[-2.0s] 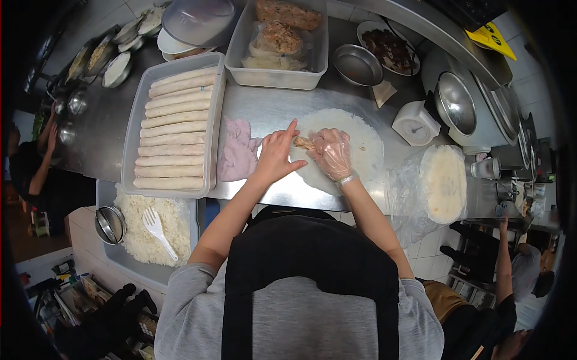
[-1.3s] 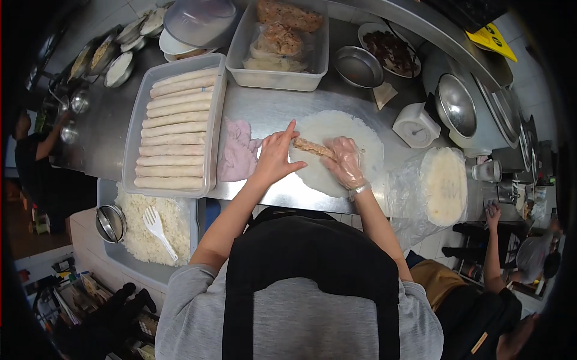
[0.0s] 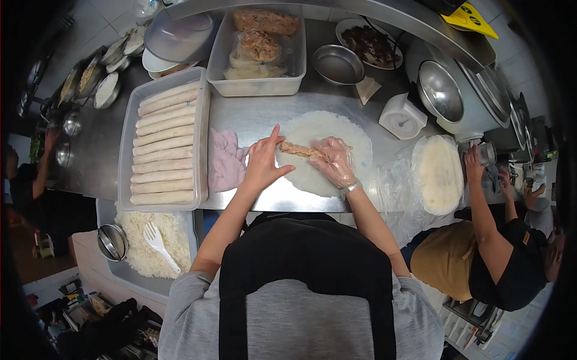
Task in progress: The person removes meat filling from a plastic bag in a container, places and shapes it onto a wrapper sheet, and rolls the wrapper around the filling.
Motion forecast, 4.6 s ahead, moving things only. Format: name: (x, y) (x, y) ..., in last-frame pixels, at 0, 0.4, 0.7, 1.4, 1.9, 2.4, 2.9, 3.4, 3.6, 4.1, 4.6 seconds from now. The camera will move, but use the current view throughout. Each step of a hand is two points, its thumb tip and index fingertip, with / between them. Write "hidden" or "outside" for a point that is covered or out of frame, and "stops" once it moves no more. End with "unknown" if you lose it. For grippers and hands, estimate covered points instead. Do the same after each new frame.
portion of pinkish minced meat filling: (304, 151) (310, 153) (309, 153) (315, 153) (311, 153) (316, 154) (316, 153) (319, 154) stops
right hand: (313, 155)/(313, 144) (324, 159)/(326, 145) (321, 161)/(324, 146) (329, 159)/(331, 145) (323, 162)/(323, 149) (335, 161)/(338, 146) (328, 160)/(328, 149) (340, 163)/(342, 146) stops

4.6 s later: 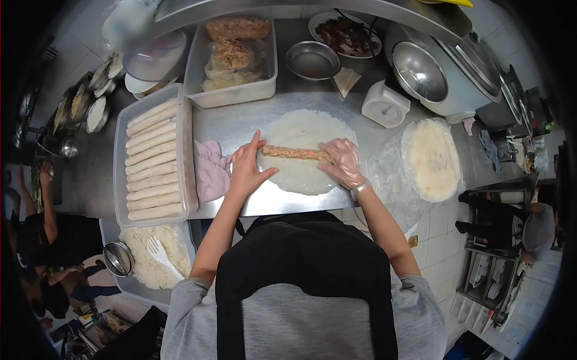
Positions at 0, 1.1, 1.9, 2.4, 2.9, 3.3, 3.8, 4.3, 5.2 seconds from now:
left hand: (274, 170)/(257, 129) (274, 171)/(256, 128) (273, 167)/(250, 128) (272, 168)/(250, 128) (271, 168)/(251, 127) (287, 178)/(281, 149) (296, 194)/(293, 175) (292, 197)/(292, 177) (267, 191)/(269, 174)
right hand: (322, 161)/(323, 146) (321, 160)/(319, 146) (269, 156)/(268, 142) (334, 152)/(335, 143) (335, 164)/(337, 144) (341, 165)/(341, 149) (340, 136)/(341, 132) (294, 154)/(295, 149) (292, 151)/(289, 147)

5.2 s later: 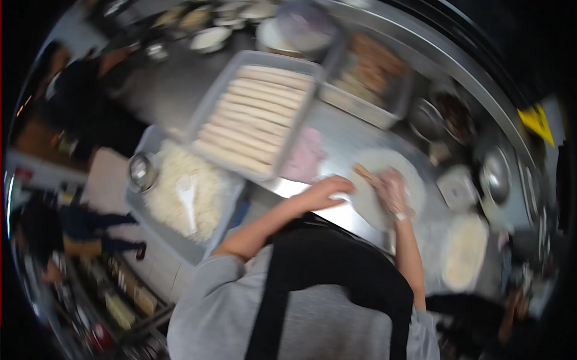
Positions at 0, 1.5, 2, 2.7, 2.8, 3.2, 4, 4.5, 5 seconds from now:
round thin white spring roll wrapper: (386, 189) (386, 190) (390, 186) (386, 176) (388, 178) (388, 181) (385, 180) stops
portion of pinkish minced meat filling: (379, 184) (385, 190) (396, 193) hidden hidden hidden hidden hidden hidden
left hand: (343, 201)/(354, 188) (354, 204)/(363, 193) (385, 196)/(383, 190) (386, 193)/(399, 176) (386, 191)/(397, 176) (374, 175)/(379, 163) (407, 208)/(411, 196) (408, 211)/(414, 198) (392, 193)/(393, 179)
right hand: (377, 181)/(376, 177) (413, 212)/(414, 200) (399, 219)/(413, 198) (426, 179)/(431, 175) (400, 186)/(404, 178) (408, 203)/(416, 193) (410, 165)/(410, 169) (408, 166)/(410, 170) (396, 147)/(397, 154)

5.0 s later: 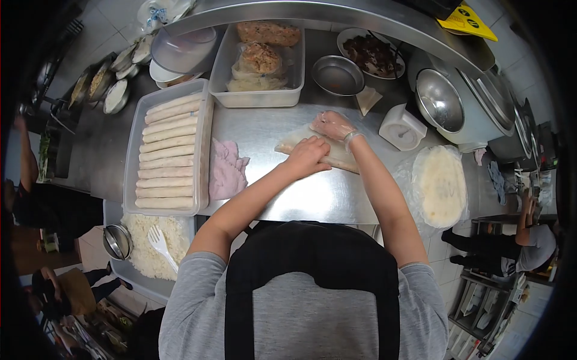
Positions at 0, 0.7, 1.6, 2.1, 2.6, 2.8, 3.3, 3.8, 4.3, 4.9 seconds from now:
left hand: (329, 166)/(324, 152) (301, 160)/(301, 148) (322, 167)/(320, 155) (340, 169)/(338, 155) (290, 159)/(287, 146) (289, 160)/(285, 147) (298, 162)/(295, 150) (303, 163)/(301, 149) (302, 161)/(300, 149) (319, 168)/(329, 152)
right hand: (313, 119)/(320, 124) (313, 123)/(317, 124) (314, 124)/(318, 127) (314, 124)/(319, 129) (313, 123)/(321, 129) (314, 124)/(319, 128) (318, 126)/(327, 130) (351, 174)/(354, 162) (350, 174)/(356, 163) (362, 163)/(364, 161)

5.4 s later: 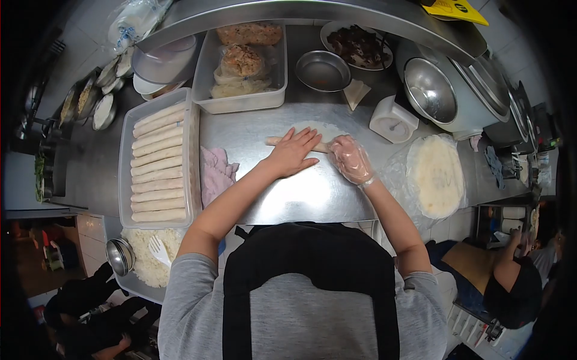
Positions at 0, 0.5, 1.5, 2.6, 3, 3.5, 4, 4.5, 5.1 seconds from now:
round thin white spring roll wrapper: (313, 145) (314, 142) (313, 136) (311, 157) stops
left hand: (316, 161)/(320, 134) (309, 147)/(319, 135) (310, 138)/(322, 131) (320, 183)/(320, 152) (321, 183)/(319, 153) (323, 190)/(317, 160) (323, 189)/(317, 159) unknown
right hand: (333, 151)/(334, 146) (330, 145)/(331, 139) (328, 140)/(327, 131) (330, 78)/(333, 73) (322, 69)/(324, 63) (326, 92)/(331, 97) (326, 149)/(333, 134) (322, 147)/(328, 131) (337, 119)/(351, 111)

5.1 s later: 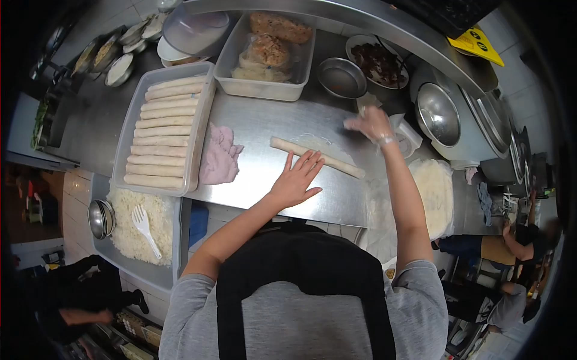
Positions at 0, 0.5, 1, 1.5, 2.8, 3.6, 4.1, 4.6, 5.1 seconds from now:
round thin white spring roll wrapper: (317, 157) (318, 157) (321, 159) hidden hidden (320, 151) (321, 139) (327, 135) (345, 97)
right hand: (347, 123)/(361, 120) (346, 79)/(349, 74) (339, 157)/(347, 144) (332, 147)/(342, 136) (335, 134)/(346, 126) (347, 155)/(349, 152) (339, 146)/(339, 144) (367, 122)/(367, 117) (390, 135)/(394, 122)

